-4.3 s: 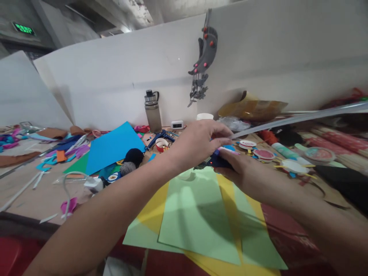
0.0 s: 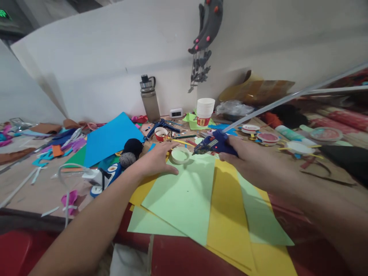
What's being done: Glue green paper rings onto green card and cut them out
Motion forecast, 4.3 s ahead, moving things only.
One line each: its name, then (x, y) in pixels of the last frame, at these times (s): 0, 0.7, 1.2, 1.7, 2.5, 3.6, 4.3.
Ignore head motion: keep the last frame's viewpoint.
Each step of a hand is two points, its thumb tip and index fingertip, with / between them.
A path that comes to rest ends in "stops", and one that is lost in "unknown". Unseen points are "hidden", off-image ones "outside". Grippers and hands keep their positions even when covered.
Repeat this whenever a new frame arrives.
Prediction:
blue hot glue gun: (216, 143) (210, 147) (202, 156) (205, 155) (211, 152) (215, 144) (221, 141)
light green card sheet: (185, 195) (183, 195) (182, 198) (182, 198) (182, 198) (182, 195) (177, 196)
left hand: (180, 173)/(182, 144) (179, 165)/(179, 158) (178, 159)/(176, 162) (177, 157)/(179, 158) (177, 160)/(178, 162) (186, 169)/(184, 144) (183, 175)/(185, 144)
right hand: (221, 150)/(223, 148) (215, 154)/(215, 152) (206, 164)/(205, 158) unknown

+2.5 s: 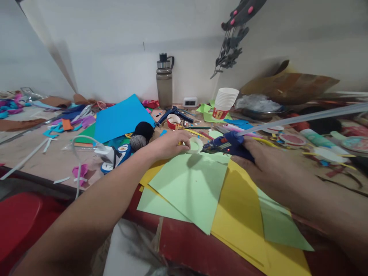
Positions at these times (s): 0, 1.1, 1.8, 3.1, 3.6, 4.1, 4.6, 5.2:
blue hot glue gun: (229, 144) (236, 136) (245, 133) (242, 136) (238, 137) (224, 149) (220, 150) (250, 132)
green paper ring: (194, 145) (192, 146) (194, 147) (202, 144) (201, 144) (200, 145) (198, 146) (196, 146)
light green card sheet: (191, 186) (193, 182) (189, 183) (192, 170) (188, 171) stops
left hand: (189, 148)/(189, 151) (198, 158)/(199, 133) (194, 163)/(199, 133) (209, 162)/(201, 133) (209, 164)/(201, 134) (209, 170)/(203, 130) (209, 170)/(202, 131) (201, 148)/(200, 139)
right hand: (233, 153)/(235, 150) (239, 143)/(240, 145) (251, 139)/(251, 142) (251, 145)/(249, 145) (244, 145)/(244, 146) (232, 158)/(231, 157) (227, 160)/(224, 158) (250, 143)/(257, 146)

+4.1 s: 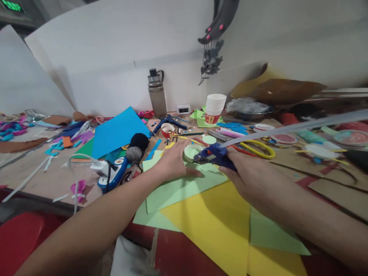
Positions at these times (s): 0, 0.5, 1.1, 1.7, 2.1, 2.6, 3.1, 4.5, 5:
blue hot glue gun: (216, 155) (212, 156) (236, 138) (235, 136) (234, 135) (235, 135) (242, 127) (223, 142) (220, 142)
green paper ring: (193, 153) (191, 153) (189, 154) (190, 152) (189, 151) (191, 152) (195, 155) (194, 164) (195, 165)
left hand: (203, 177)/(195, 138) (203, 177)/(194, 138) (193, 155)/(193, 147) (191, 155)/(191, 145) (191, 154)/(192, 143) (197, 161)/(195, 138) (201, 163)/(204, 143) (204, 175)/(196, 157) (204, 176)/(195, 155)
right hand: (223, 164)/(222, 162) (218, 166)/(216, 164) (236, 148)/(244, 151) (236, 143)/(241, 147) (236, 144)/(239, 147) (238, 143)/(240, 147) (244, 137)/(242, 137) (228, 151)/(232, 156) unknown

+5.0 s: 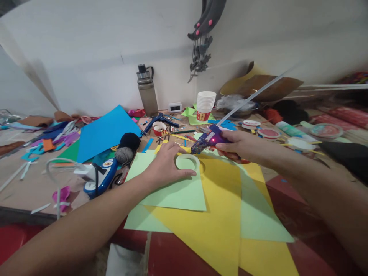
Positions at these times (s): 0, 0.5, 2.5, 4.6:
blue hot glue gun: (211, 139) (208, 139) (207, 147) (203, 156)

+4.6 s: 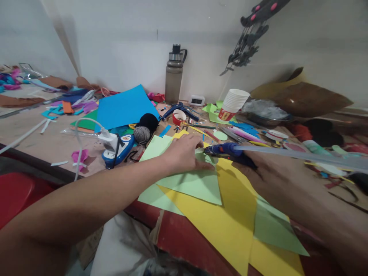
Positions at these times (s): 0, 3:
blue hot glue gun: (228, 151) (239, 135)
green paper ring: (205, 157) (199, 148)
left hand: (216, 169)/(203, 150) (210, 164)/(187, 141)
right hand: (237, 161)/(242, 168) (243, 142)/(241, 139)

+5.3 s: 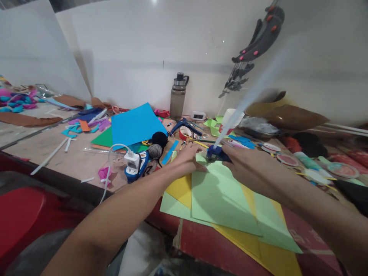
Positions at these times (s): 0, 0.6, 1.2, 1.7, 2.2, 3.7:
blue hot glue gun: (216, 153) (210, 151) (208, 151) (236, 148) (236, 154) (239, 155)
light green card sheet: (220, 197) (220, 197) (220, 197) (220, 197) (214, 196) (196, 188)
right hand: (225, 160)/(220, 154) (223, 158)/(220, 155) (224, 157)/(215, 153) (240, 154)/(240, 152) (238, 159)/(237, 160) (242, 163)/(242, 163)

